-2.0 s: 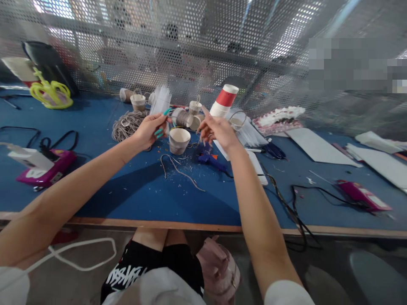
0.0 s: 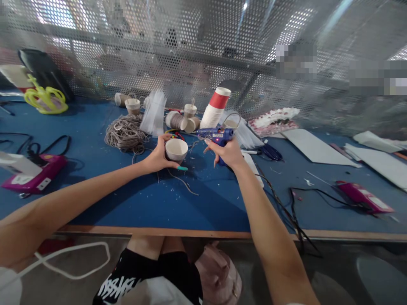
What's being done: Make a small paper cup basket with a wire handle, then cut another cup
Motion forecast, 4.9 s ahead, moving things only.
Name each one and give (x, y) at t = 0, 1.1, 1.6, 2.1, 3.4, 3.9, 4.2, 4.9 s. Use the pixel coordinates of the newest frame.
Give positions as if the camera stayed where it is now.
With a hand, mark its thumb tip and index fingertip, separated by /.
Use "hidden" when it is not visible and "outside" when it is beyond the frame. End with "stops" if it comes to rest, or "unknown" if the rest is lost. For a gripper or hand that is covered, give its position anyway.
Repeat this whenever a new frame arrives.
blue hot glue gun: (216, 136) (225, 133) (227, 130) (232, 117) (221, 92) (214, 100) (218, 103) (214, 107)
twine-covered wire handle: hidden (193, 124) (154, 158) (163, 131) (159, 138) (167, 107) stops
left hand: (180, 164)/(170, 135) (186, 139)/(195, 128) (146, 153)/(154, 150) (151, 117)/(153, 123) (157, 125)/(153, 131) (168, 86)/(161, 101) (168, 77)/(162, 97) (169, 78)/(161, 97)
right hand: (204, 141)/(210, 145) (209, 135)/(214, 143) (212, 133)/(215, 144) (217, 123)/(217, 137) (210, 101)/(214, 110) (200, 116)/(210, 117) (198, 121)/(209, 118) (201, 121)/(210, 121)

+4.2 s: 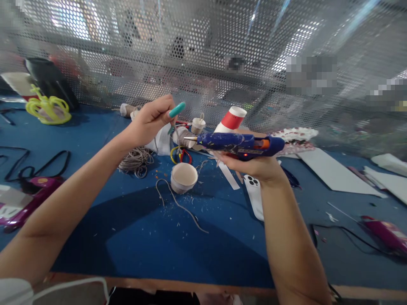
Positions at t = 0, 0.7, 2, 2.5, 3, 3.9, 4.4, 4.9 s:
left hand: (181, 107)/(171, 124) (182, 109)/(170, 125) (181, 109)/(171, 126) (181, 111)/(170, 127) (183, 114)/(172, 129) stops
right hand: (212, 156)/(225, 152) (216, 155)/(227, 158) (220, 159)/(231, 161) (222, 159)/(232, 161) (223, 159)/(235, 160) (222, 160)/(235, 161) (213, 158)/(229, 157) (216, 159)/(231, 159)

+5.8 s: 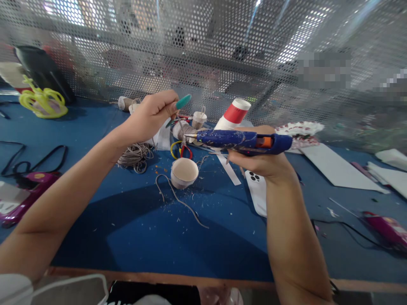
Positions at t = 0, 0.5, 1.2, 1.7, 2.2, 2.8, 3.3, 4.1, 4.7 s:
twine-covered wire handle: (181, 127) (180, 125) (182, 129) (182, 131) (182, 130) (181, 129) (181, 125) (183, 124) (182, 118)
left hand: (184, 101)/(169, 117) (183, 100)/(170, 117) (188, 105)/(171, 121) (188, 107)/(171, 122) (188, 106)/(172, 121) (188, 104)/(170, 120) (188, 102)/(170, 118) (187, 103)/(170, 119) (177, 90)/(166, 109)
right hand: (229, 152)/(246, 152) (230, 153)/(242, 155) (233, 151)/(244, 155) (225, 150)/(240, 154) (229, 152)/(242, 154) (233, 153)/(247, 154) (234, 153)/(249, 155) (229, 150)/(242, 156) (227, 157)/(234, 154)

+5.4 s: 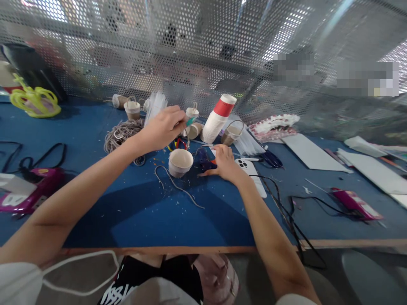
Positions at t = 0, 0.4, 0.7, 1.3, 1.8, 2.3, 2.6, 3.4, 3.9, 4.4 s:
twine-covered wire handle: (187, 136) (189, 145) (191, 145) (194, 145) (191, 147) (192, 146) hidden hidden hidden hidden
left hand: (185, 121)/(179, 129) (189, 135)/(185, 142) (190, 140)/(186, 147) (193, 133)/(188, 141) (191, 136)/(183, 144) (188, 134)/(183, 142) (190, 139)/(184, 145) (191, 143)/(186, 150) stops
right hand: (199, 174)/(207, 150) (182, 181)/(188, 150) (176, 177)/(183, 154) (175, 176)/(182, 155) (175, 177)/(181, 155) (174, 177)/(183, 158) (176, 177)/(183, 157) stops

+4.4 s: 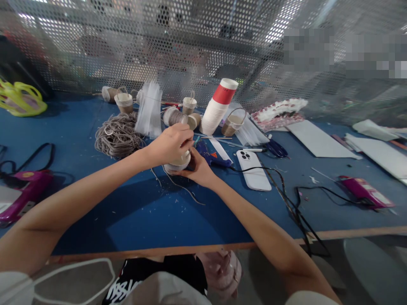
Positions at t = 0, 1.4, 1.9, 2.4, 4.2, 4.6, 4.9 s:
short white paper cup: (179, 164) (179, 166) (180, 165) (181, 164) (177, 151) stops
left hand: (190, 138)/(185, 147) (190, 138)/(186, 145) (191, 138)/(187, 146) (190, 138)/(187, 146) (158, 141)/(157, 115) (177, 164)/(168, 128) (178, 164)/(170, 129)
right hand: (172, 174)/(179, 150) (170, 177)/(176, 150) (169, 175)/(177, 149) (168, 173)/(179, 150) (167, 165)/(179, 145) stops

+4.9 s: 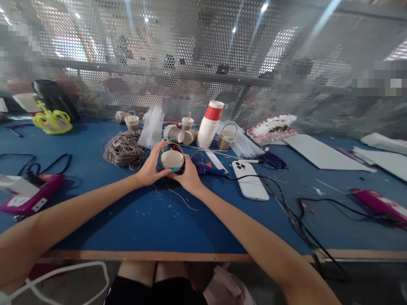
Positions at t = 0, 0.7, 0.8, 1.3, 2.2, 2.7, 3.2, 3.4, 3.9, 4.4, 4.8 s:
short white paper cup: (172, 161) (175, 161) (175, 161) (173, 165) (172, 167) (174, 170) (172, 166) (170, 166) (175, 175) stops
twine-covered wire handle: (172, 144) (175, 148) (176, 147) (174, 148) (172, 149) (174, 149) (172, 145) (171, 144) (182, 164) stops
left hand: (172, 170)/(165, 139) (172, 175)/(168, 142) (170, 175)/(169, 142) (160, 169)/(159, 139) (162, 176)/(162, 149) (170, 187)/(166, 148) (172, 183)/(171, 147) (171, 182)/(169, 146) (172, 190)/(178, 155) (172, 190)/(179, 159) (172, 190)/(179, 159)
right hand: (164, 172)/(175, 156) (165, 171)/(180, 152) (165, 171)/(180, 152) (165, 178)/(173, 155) (169, 181)/(173, 157) (183, 177)/(175, 159) (181, 173)/(180, 158) (185, 160)/(187, 148) (178, 160)/(189, 163) (182, 158)/(191, 168) (182, 159)/(191, 168)

